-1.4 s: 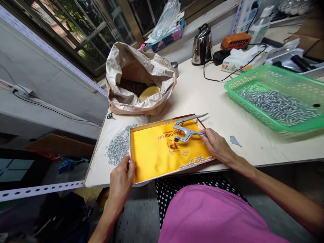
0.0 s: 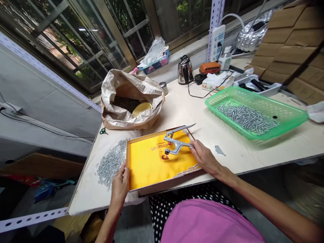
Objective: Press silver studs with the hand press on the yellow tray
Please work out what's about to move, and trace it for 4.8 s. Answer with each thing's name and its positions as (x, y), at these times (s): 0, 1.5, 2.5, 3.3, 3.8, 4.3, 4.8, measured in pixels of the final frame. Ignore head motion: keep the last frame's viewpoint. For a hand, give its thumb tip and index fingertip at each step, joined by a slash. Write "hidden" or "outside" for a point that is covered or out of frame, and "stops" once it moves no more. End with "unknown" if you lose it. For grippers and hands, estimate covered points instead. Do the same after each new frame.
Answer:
yellow cardboard tray: (162, 159) (169, 158) stops
silver hand press pliers: (177, 142) (159, 161) (157, 164) (159, 167) (159, 166) (158, 166) (159, 163)
left hand: (126, 169)/(127, 162) (122, 157)/(124, 156) (155, 172)/(151, 176) (158, 176)/(150, 182) (158, 175)/(153, 182) (155, 170)/(152, 169) (165, 165)/(161, 155)
right hand: (190, 148)/(187, 148) (165, 161)/(169, 160) (169, 161)/(168, 163) (168, 165)/(157, 148) (166, 164)/(157, 150) (166, 166)/(158, 155) (167, 160)/(163, 154)

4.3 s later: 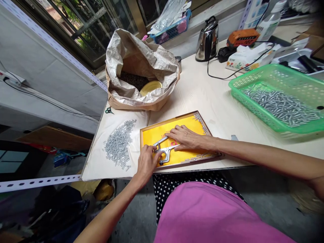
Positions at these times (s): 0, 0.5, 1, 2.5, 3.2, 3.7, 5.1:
silver hand press pliers: (166, 148) (167, 145) (167, 143) (167, 152) (166, 141) (164, 142) (166, 145)
left hand: (162, 151)/(159, 150) (173, 148)/(170, 138) (173, 148)/(173, 141) (132, 141)/(133, 143) (144, 142)/(145, 141) (159, 147)/(157, 150) (163, 150)/(157, 153)
right hand: (174, 149)/(166, 137) (176, 144)/(172, 137) (174, 144)/(173, 134) (179, 151)/(178, 154) (175, 138)/(176, 141) (172, 142)/(173, 143) (174, 146)/(167, 131)

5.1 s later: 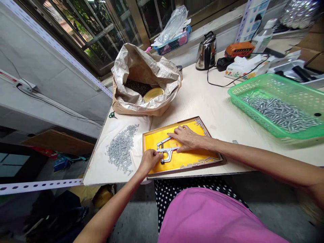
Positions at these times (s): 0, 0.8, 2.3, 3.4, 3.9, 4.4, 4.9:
left hand: (165, 154)/(159, 157) (174, 151)/(173, 148) (132, 147)/(134, 150) (165, 157)/(162, 161) (167, 159)/(162, 163) (166, 160)/(162, 165) (178, 155)/(177, 140)
right hand: (176, 151)/(169, 135) (177, 148)/(178, 146) (176, 154)/(176, 154) (177, 151)/(177, 152) (177, 156)/(172, 145) (178, 152)/(171, 138) (181, 155)/(174, 140)

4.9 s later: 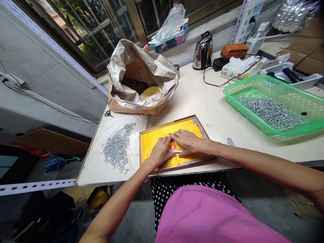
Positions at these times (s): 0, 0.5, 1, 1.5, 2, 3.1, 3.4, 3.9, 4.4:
silver hand press pliers: (166, 151) (166, 148) (165, 146) (166, 149) (169, 146) (172, 146) (168, 146) (168, 147) (170, 139)
left hand: (175, 153)/(174, 138) (175, 149)/(173, 143) (174, 149)/(174, 144) (155, 150)/(159, 142) (145, 157)/(147, 157) (128, 144)/(129, 145) (129, 144)/(132, 144) (138, 142)/(138, 143) (152, 143)/(150, 145)
right hand: (178, 154)/(171, 138) (178, 145)/(177, 143) (177, 146)/(174, 140) (180, 145)/(177, 145) (181, 147)/(183, 150) (185, 147)/(185, 150) (179, 145)/(183, 148) (178, 145)/(177, 147) (179, 140)/(180, 141)

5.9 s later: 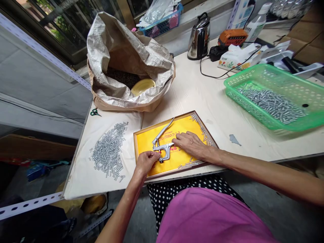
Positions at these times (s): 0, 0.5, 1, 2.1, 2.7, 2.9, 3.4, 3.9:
silver hand press pliers: (166, 146) (166, 148) (166, 149) (165, 145) (163, 145) (163, 146) (172, 140) (167, 147)
left hand: (163, 153)/(159, 158) (164, 156)/(159, 164) (165, 155)/(161, 163) (174, 144)/(170, 137) (159, 138)/(157, 131) (131, 140)/(132, 137) (119, 152)/(119, 155) (120, 152)/(120, 156)
right hand: (178, 144)/(175, 146) (176, 148)/(174, 145) (173, 146)/(165, 131) (176, 140)/(175, 137) (173, 140)/(169, 137) (173, 141)/(173, 144) (184, 140)/(183, 141) (179, 143)/(181, 148)

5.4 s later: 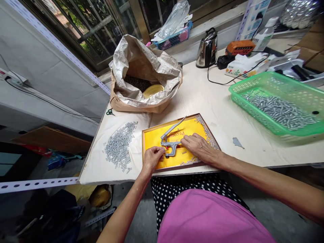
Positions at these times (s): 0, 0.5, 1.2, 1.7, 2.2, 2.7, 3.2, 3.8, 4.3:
left hand: (167, 148)/(164, 151) (168, 150)/(166, 154) (172, 152)/(164, 158) (172, 152)/(165, 158) (169, 151)/(164, 159) (181, 148)/(181, 135) (179, 144)/(178, 142) (181, 152)/(182, 149) (132, 139)/(133, 139)
right hand: (184, 143)/(184, 146) (184, 143)/(183, 146) (184, 144)/(182, 145) (183, 148)/(177, 131) (183, 147)/(181, 133) (184, 150)/(183, 138) (182, 143)/(182, 140) (182, 131)/(181, 131) (182, 131)/(180, 131)

